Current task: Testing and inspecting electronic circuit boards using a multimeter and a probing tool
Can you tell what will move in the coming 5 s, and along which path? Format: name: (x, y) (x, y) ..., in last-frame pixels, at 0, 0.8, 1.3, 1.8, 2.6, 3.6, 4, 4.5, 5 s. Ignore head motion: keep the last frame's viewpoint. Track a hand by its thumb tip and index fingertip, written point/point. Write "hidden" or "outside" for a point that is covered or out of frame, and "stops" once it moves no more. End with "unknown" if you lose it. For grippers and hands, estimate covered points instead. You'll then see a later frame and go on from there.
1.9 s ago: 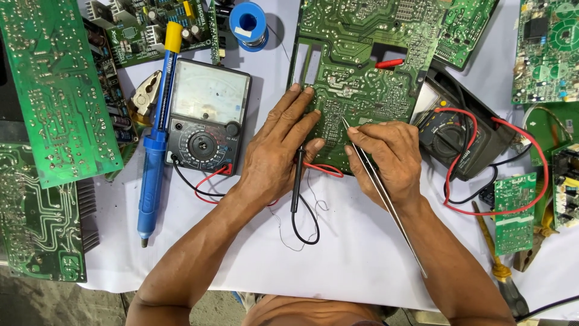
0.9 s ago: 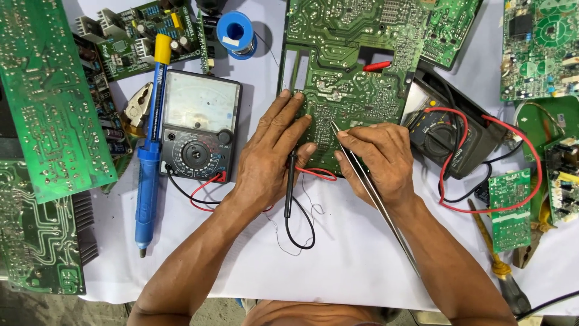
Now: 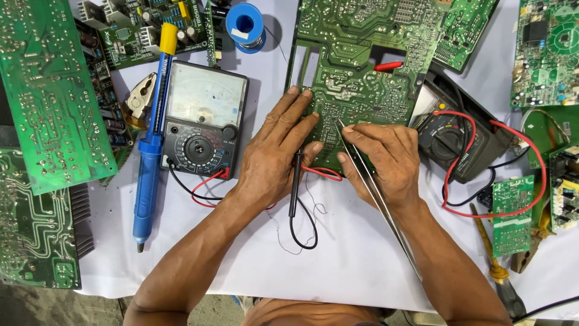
long metal tweezers: (379, 197) (378, 194) (378, 192) (388, 202) (388, 202) (385, 201) (390, 203) stops
right hand: (340, 149)/(345, 129) (340, 150)/(338, 129) (342, 146)/(345, 123) (342, 152)/(340, 134) (343, 153)/(339, 137) (339, 153)/(336, 134) (338, 157)/(335, 142) (342, 155)/(337, 140) (338, 159)/(330, 143)

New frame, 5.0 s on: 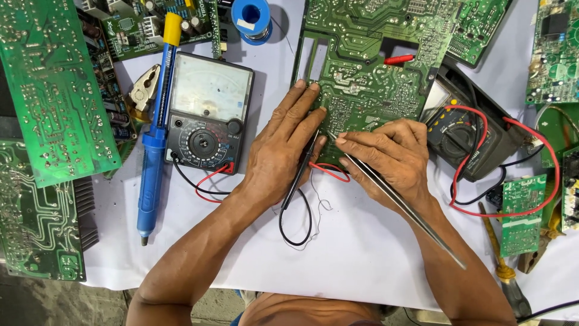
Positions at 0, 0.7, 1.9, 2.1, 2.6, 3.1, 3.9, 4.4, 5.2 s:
right hand: (344, 155)/(337, 139) (344, 158)/(339, 144) (346, 154)/(344, 140) (346, 155)/(343, 140) (347, 151)/(345, 136) (348, 149)/(345, 132) (345, 148)/(344, 130) (356, 143)/(354, 127) (353, 145)/(353, 128)

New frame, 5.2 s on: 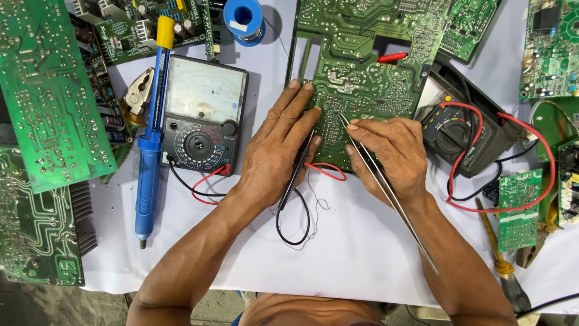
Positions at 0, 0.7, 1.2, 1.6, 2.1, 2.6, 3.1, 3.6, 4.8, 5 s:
long metal tweezers: (389, 193) (387, 192) (391, 193) (392, 191) (378, 184) (376, 186) (375, 184) (373, 188) (376, 182) (377, 183)
right hand: (348, 143)/(347, 126) (350, 141)/(352, 125) (352, 139)/(352, 124) (351, 140)/(353, 123) (348, 138)/(348, 116) (339, 145)/(341, 121) (344, 141)/(346, 118) (336, 150)/(333, 126) (340, 142)/(345, 114) (340, 141)/(345, 113)

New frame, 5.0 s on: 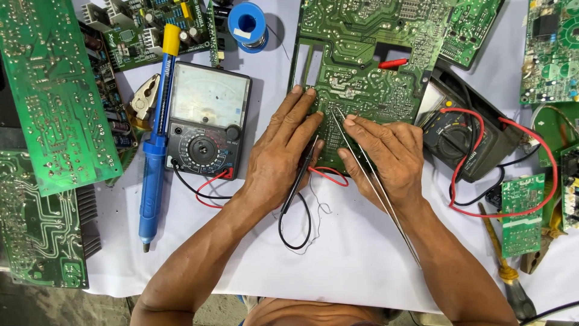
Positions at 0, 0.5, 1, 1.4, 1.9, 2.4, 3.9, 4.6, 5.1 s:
long metal tweezers: (377, 188) (385, 188) (387, 189) (387, 191) (385, 189) (389, 195) (399, 204) (393, 196) (398, 202)
right hand: (341, 146)/(346, 119) (347, 143)/(346, 121) (348, 142)/(347, 122) (349, 145)/(347, 125) (346, 146)/(345, 124) (345, 152)/(343, 134) (346, 161)/(347, 146) (352, 152)/(354, 140) (353, 156)/(354, 145)

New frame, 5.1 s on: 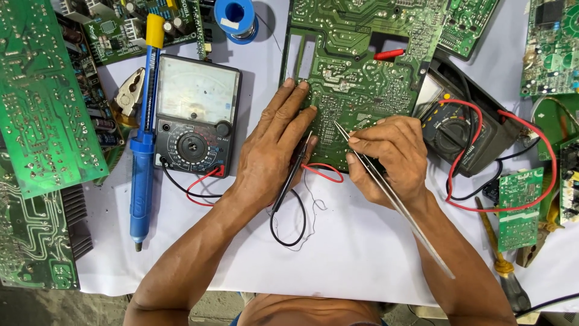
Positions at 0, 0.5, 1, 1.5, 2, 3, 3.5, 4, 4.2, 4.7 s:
long metal tweezers: (394, 199) (384, 192) (388, 195) (396, 198) (388, 194) (396, 187) (405, 189) (398, 185) (395, 184) (368, 217)
right hand: (348, 152)/(349, 141) (343, 148)/(343, 135) (341, 151)/(341, 138) (344, 154)/(344, 141) (344, 148)/(345, 137) (362, 134)/(363, 122) (369, 131)/(372, 120) (365, 130)/(368, 120) (361, 131)/(362, 122) (333, 165)/(333, 160)

